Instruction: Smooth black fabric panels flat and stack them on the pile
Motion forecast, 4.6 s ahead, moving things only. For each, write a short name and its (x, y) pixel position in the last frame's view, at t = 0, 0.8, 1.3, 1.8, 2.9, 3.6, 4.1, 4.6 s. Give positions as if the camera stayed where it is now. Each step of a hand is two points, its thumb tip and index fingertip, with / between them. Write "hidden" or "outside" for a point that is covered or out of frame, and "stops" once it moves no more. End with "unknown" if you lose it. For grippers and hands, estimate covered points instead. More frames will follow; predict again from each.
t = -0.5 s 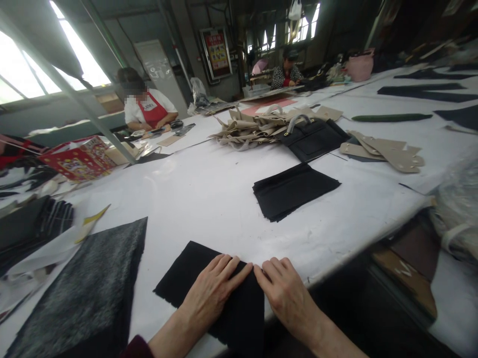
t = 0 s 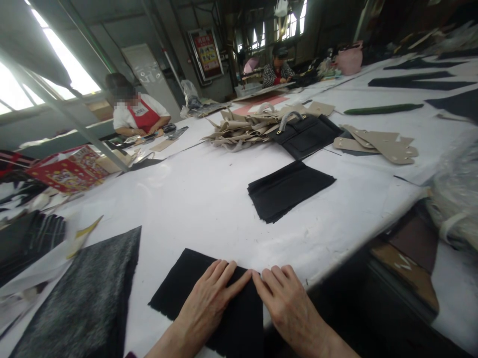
black fabric panel: (213, 303) (215, 303) (215, 302) (229, 296) (286, 195) stops
left hand: (223, 290)/(251, 272) (222, 290)/(242, 269) (212, 290)/(232, 268) (209, 271)/(209, 269) (262, 188)/(262, 181) (165, 268)/(162, 270) outside outside
right hand: (265, 291)/(252, 273) (250, 285)/(241, 267) (242, 285)/(235, 266) (249, 273)/(238, 263) (292, 165)/(284, 159) unknown

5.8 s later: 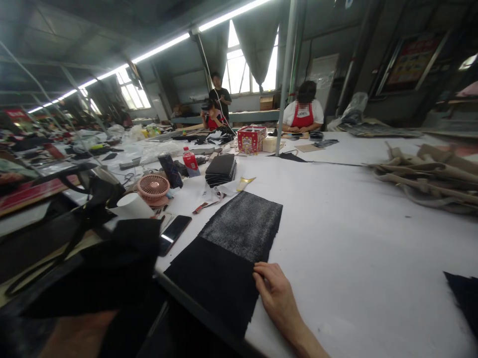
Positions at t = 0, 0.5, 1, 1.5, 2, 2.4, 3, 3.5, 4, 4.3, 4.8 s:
black fabric panel: hidden (326, 330) (322, 341) (316, 335) (313, 333) (313, 334) (314, 335) (314, 335) (314, 335) (314, 333) (317, 340)
right hand: (258, 273)/(253, 272) (351, 293)/(344, 302) (342, 294)/(332, 288) (344, 300)/(331, 284) (342, 302)/(328, 284) (341, 306)/(327, 286) (341, 305)/(327, 287) (342, 304)/(326, 286) (341, 304)/(326, 286) (341, 302)/(327, 286) (341, 299)/(330, 284)

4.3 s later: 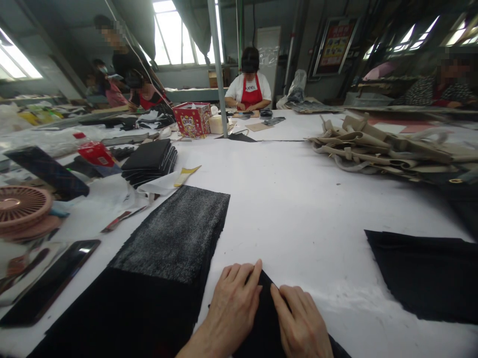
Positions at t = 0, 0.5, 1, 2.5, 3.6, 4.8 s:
black fabric panel: (267, 330) (272, 344) outside outside stops
left hand: (255, 286)/(265, 264) (256, 288)/(269, 271) (260, 292)/(273, 277) (270, 314)/(288, 296) (285, 333)/(307, 319) (292, 334)/(317, 320)
right hand: (285, 306)/(271, 288) (285, 303)/(273, 286) (295, 311)/(282, 298) (322, 345)/(301, 321) outside/(318, 338) outside/(333, 341)

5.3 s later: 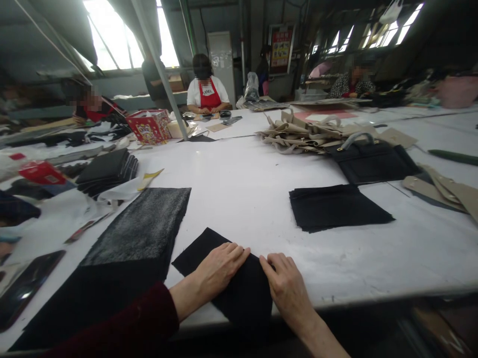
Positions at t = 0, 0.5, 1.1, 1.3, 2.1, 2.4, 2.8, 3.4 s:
black fabric panel: (229, 281) (231, 278) (230, 273) (230, 272) (231, 268) (232, 268) (231, 271) (232, 277)
left hand: (236, 264)/(252, 251) (249, 259)/(258, 247) (257, 261)/(272, 259) (256, 264)/(273, 261) (255, 267)/(274, 264) (256, 266)/(275, 262) (246, 259)/(253, 254) (240, 266)/(255, 255)
right hand: (268, 266)/(259, 259) (275, 268)/(264, 258) (281, 279)/(272, 275) (282, 279)/(273, 275) (284, 285)/(273, 262) (284, 285)/(274, 265) (280, 281)/(274, 267) (280, 283)/(272, 274)

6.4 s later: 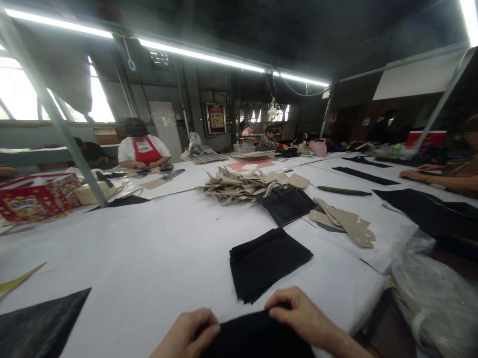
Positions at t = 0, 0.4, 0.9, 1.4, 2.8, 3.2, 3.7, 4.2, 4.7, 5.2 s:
black fabric panel: (255, 340) (269, 264) (264, 262) (263, 261) (264, 261) (263, 261) (264, 261) (275, 257) (270, 259) (268, 264)
left hand: (218, 325)/(215, 340) (246, 254)/(246, 258) (239, 260)/(235, 253) (239, 261)/(237, 248) (239, 259)/(239, 252) (234, 246)/(237, 255) (237, 256)/(239, 257) (249, 254)/(247, 250) (254, 247)/(258, 236) (253, 244)/(255, 240)
right hand: (275, 313)/(265, 315) (277, 233)/(275, 237) (275, 233)/(272, 234) (277, 233)/(273, 232) (258, 247)/(258, 248) (260, 244)/(258, 249) (261, 245)/(253, 240) (287, 238)/(287, 238) (276, 241)/(276, 240) (257, 238)/(253, 232)

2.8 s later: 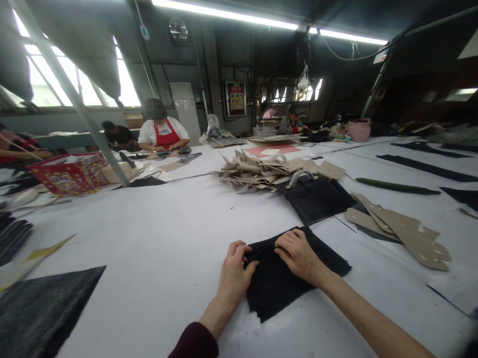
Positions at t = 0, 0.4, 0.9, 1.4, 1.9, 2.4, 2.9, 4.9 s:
black fabric panel: (285, 272) (285, 273) (285, 272) (303, 274) (292, 268) (289, 274) (289, 273) (220, 282)
left hand: (253, 262)/(253, 254) (248, 246)/(251, 256) (251, 258)/(253, 260) (266, 261)/(264, 254) (272, 249)/(277, 236) (270, 244)/(273, 239) (293, 249)/(280, 230) outside
right hand: (277, 250)/(277, 251) (280, 247)/(276, 251) (281, 247)/(271, 241) (319, 245)/(319, 246) (300, 243)/(300, 242) (276, 237)/(271, 230) (276, 241)/(269, 232) outside/(173, 349)

